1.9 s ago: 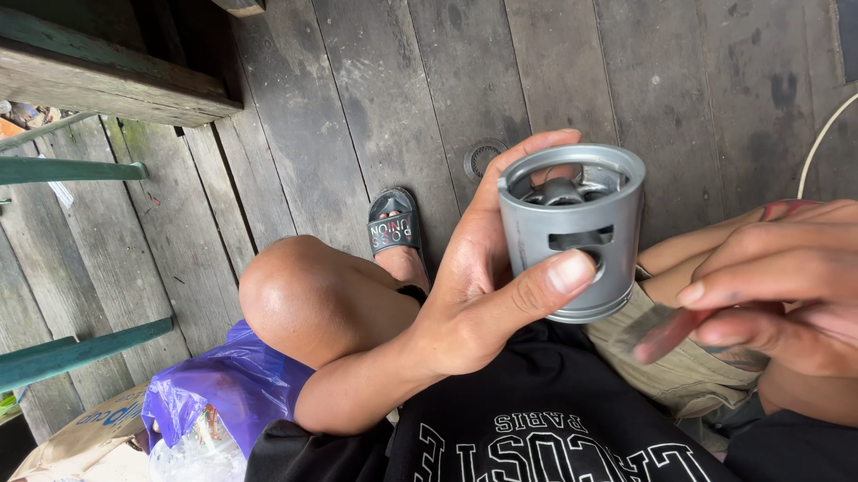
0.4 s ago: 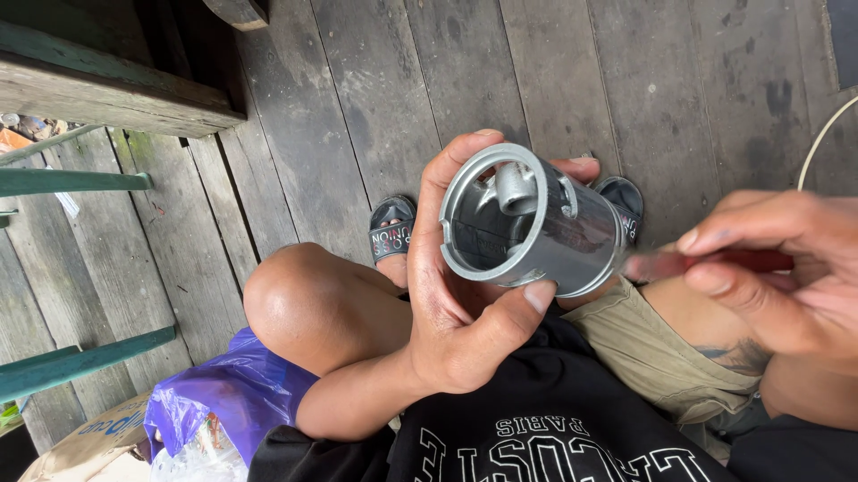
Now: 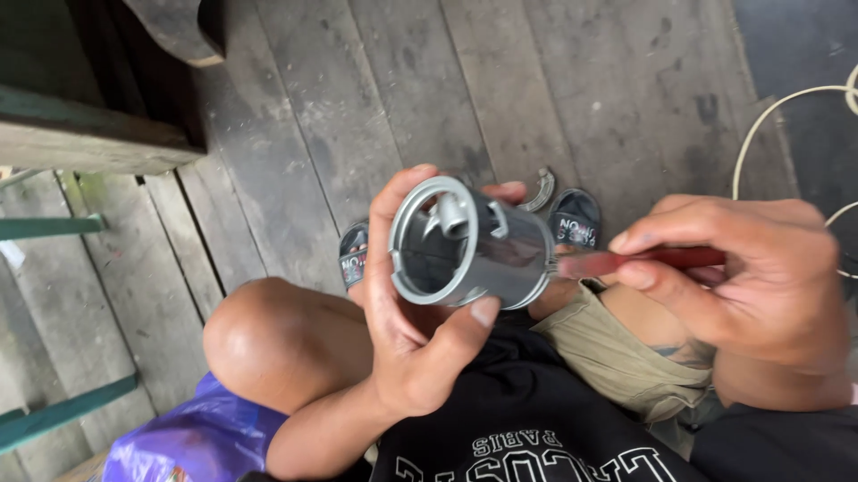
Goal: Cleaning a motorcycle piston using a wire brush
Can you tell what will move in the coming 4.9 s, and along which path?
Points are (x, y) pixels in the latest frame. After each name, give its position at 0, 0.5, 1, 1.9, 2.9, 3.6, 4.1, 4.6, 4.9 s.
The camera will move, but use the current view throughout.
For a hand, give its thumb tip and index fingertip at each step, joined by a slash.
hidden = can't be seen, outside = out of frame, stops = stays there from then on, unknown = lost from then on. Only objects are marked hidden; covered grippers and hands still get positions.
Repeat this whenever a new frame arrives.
silver motorcycle piston: (472, 246) (469, 241) (459, 229) (562, 290) (507, 280) (506, 271) (532, 308) (543, 305) (547, 299)
red-handled wire brush: (638, 262) (625, 258) (622, 241) (635, 277) (604, 310) (584, 302) (654, 311) (651, 310) (631, 310)
left hand: (492, 303)/(437, 180) (483, 283)/(448, 168) (475, 253)/(430, 173) (586, 326)/(580, 248) (544, 316)/(468, 204) (547, 306)/(492, 191) (547, 360)/(577, 225) (580, 367)/(558, 209) (581, 342)/(520, 202)
right hand: (615, 272)/(620, 252) (597, 273)/(604, 255) (602, 250)/(605, 230) (633, 284)/(624, 252) (593, 317)/(586, 244) (580, 313)/(561, 222) (633, 325)/(593, 235) (635, 319)/(602, 249) (620, 316)/(588, 239)

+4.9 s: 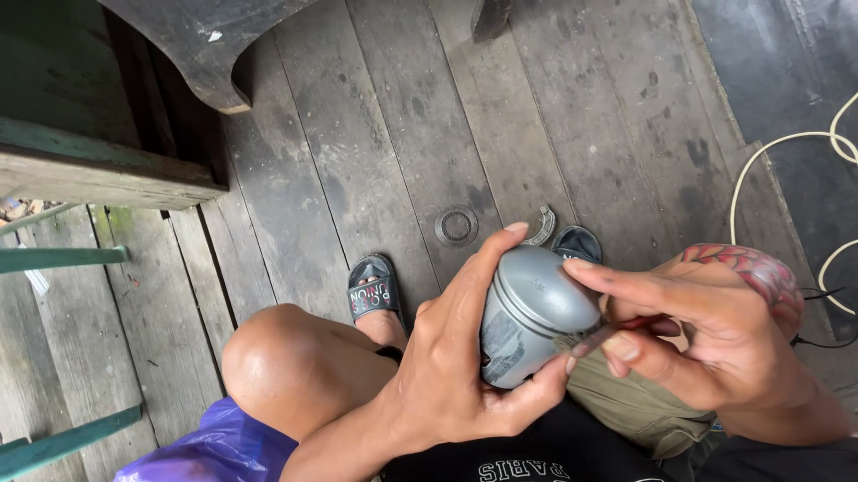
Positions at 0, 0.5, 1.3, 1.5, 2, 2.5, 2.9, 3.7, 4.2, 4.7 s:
silver motorcycle piston: (536, 316) (518, 305) (552, 300) (550, 303) (540, 298) (522, 296) (531, 292) (515, 300) (512, 298) (524, 311)
red-handled wire brush: (614, 329) (619, 309) (611, 321) (617, 322) (613, 310) (631, 310) (614, 298) (607, 293) (597, 312) (605, 319)
left hand: (568, 356)/(511, 231) (558, 341)/(538, 239) (568, 326)/(522, 232) (577, 335)/(536, 221) (565, 321)/(504, 226) (561, 328)/(530, 217) (557, 315)/(501, 208) (553, 328)/(505, 215) (553, 327)/(508, 216) (560, 345)/(519, 219)
right hand: (605, 335)/(574, 265) (618, 327)/(580, 267) (586, 331)/(553, 258) (599, 333)/(565, 256) (594, 315)/(561, 245) (612, 315)/(571, 249) (593, 303)/(558, 235) (601, 298)/(565, 243) (592, 321)/(551, 258) (594, 329)/(564, 270)

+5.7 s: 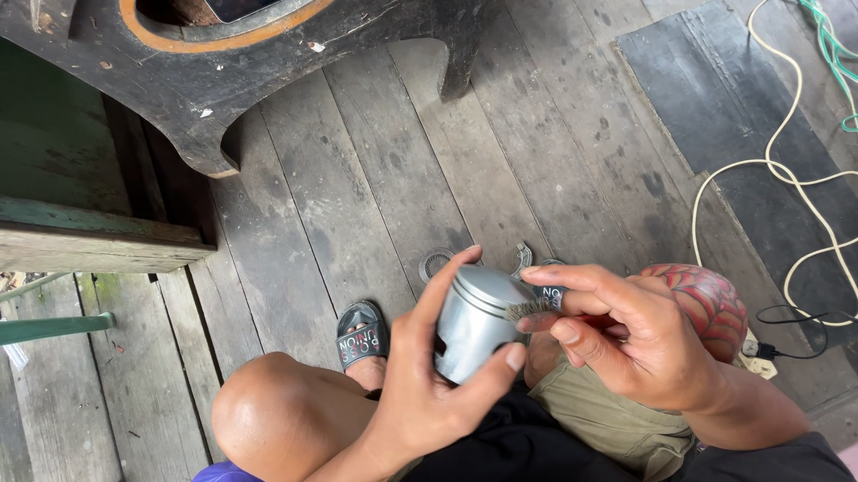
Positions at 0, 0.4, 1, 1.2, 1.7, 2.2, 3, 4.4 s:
silver motorcycle piston: (481, 323) (518, 324) (532, 337) (542, 325) (610, 283) (601, 271) (587, 292) (474, 334)
red-handled wire brush: (568, 320) (565, 329) (591, 360) (592, 348) (693, 314) (672, 293) (656, 330) (541, 325)
left hand: (521, 349)/(485, 251) (539, 342)/(482, 257) (562, 375)/(500, 266) (564, 371)/(512, 254) (503, 291)/(457, 139) (263, 83)/(232, 36) (495, 203)/(506, 197) (438, 282)/(495, 292)
right hand: (554, 331)/(528, 279) (550, 339)/(523, 279) (578, 379)/(528, 278) (589, 368)/(524, 259) (611, 328)/(586, 231) (602, 303)/(586, 222) (586, 339)/(575, 237) (542, 334)/(544, 312)

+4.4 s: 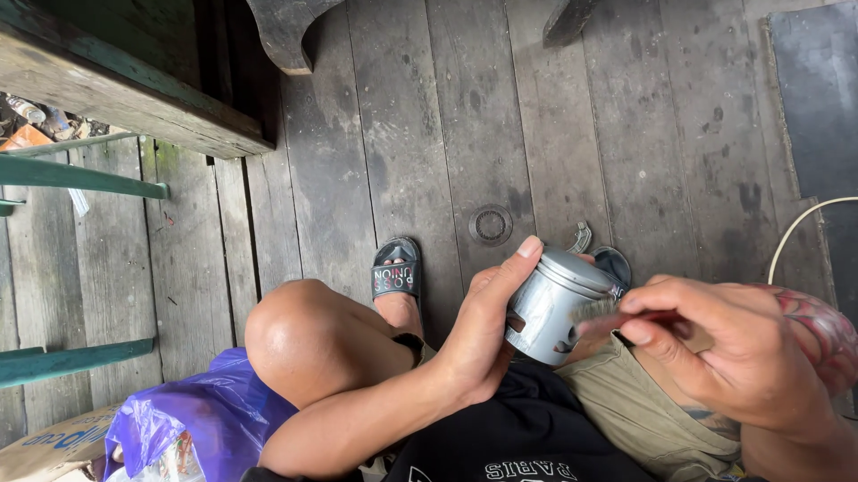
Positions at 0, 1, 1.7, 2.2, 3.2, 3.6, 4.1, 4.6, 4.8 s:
silver motorcycle piston: (556, 305) (576, 301) (523, 303) (537, 311) (541, 307) (540, 311) (542, 311) (544, 305) (553, 302)
red-handled wire brush: (630, 316) (646, 312) (619, 324) (625, 324) (652, 293) (602, 340) (635, 308) (629, 320) (617, 335)
left hand: (536, 241)/(590, 268) (557, 254)/(593, 257) (498, 234)/(574, 258) (519, 241)/(589, 273) (523, 239)/(588, 271) (520, 241)/(587, 272) (522, 243)/(584, 272) (519, 253)/(585, 265) (518, 276)/(580, 250)
right hand: (631, 325)/(636, 303) (631, 314)/(636, 303) (611, 337)/(616, 321) (623, 329)/(628, 309) (647, 309)/(647, 293) (608, 344)/(614, 329) (624, 329)/(630, 309) (625, 325)/(633, 305) (619, 337)/(625, 314)

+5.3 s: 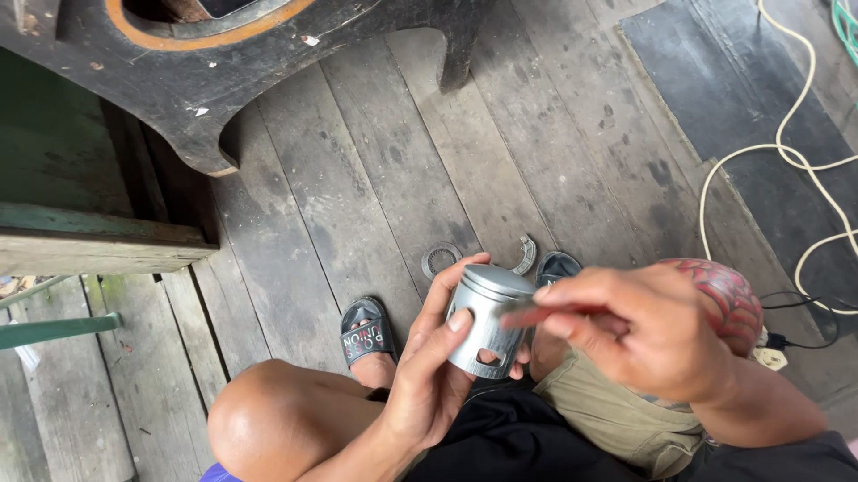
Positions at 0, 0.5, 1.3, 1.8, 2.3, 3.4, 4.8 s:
silver motorcycle piston: (488, 320) (484, 319) (498, 318) (467, 312) (453, 316) (463, 296) (469, 315)
red-handled wire brush: (555, 313) (559, 314) (587, 295) (578, 310) (561, 331) (511, 308) (573, 311)
left hand: (463, 313)/(490, 261) (448, 321)/(481, 256) (490, 343)/(485, 251) (524, 386)/(433, 245) (525, 389)/(424, 257) (508, 321)/(451, 260) (499, 365)/(464, 259)
right hand: (546, 329)/(543, 305) (556, 318)/(551, 294) (577, 299)/(581, 279) (572, 320)/(567, 301) (561, 335)/(551, 311) (527, 308)/(526, 307) (565, 317)/(563, 300)

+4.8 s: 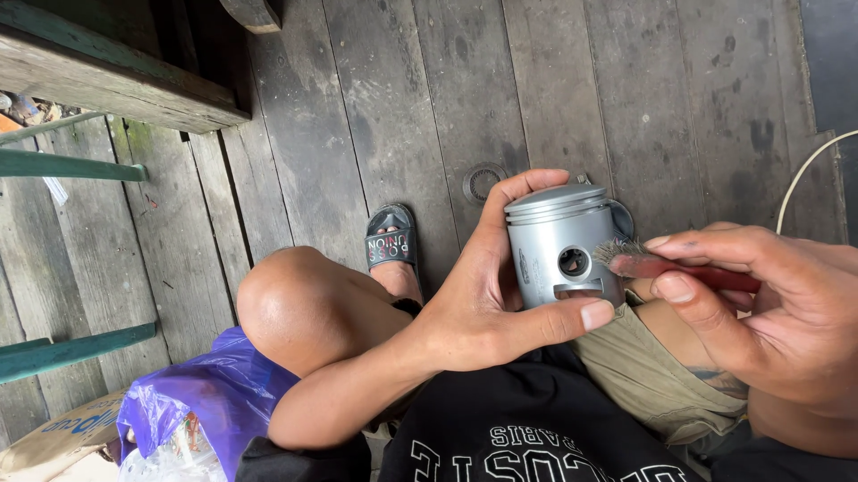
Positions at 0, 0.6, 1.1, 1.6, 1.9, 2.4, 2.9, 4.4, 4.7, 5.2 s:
silver motorcycle piston: (566, 250) (561, 250) (553, 233) (520, 207) (522, 207) (493, 203) (513, 203) (535, 238) (489, 201) (468, 180)
red-handled wire brush: (678, 272) (699, 266) (697, 250) (693, 268) (679, 283) (670, 273) (635, 275) (610, 273) (583, 250) (674, 207)
left hand: (598, 316)/(571, 182) (610, 326)/(563, 177) (611, 302)/(541, 168) (464, 160)/(577, 213) (469, 160)/(575, 216) (419, 159)/(522, 244) (427, 169)/(531, 194) (477, 270)/(506, 181) (407, 220)/(463, 146) (384, 148)/(513, 165)
right hand: (665, 277)/(668, 256) (692, 278)/(702, 248) (674, 245)/(681, 222) (680, 289)/(689, 256) (685, 300)/(669, 271) (670, 281)/(658, 250) (633, 281)/(630, 258) (609, 283)/(596, 304) (625, 268)/(612, 274) (705, 237)/(681, 215)

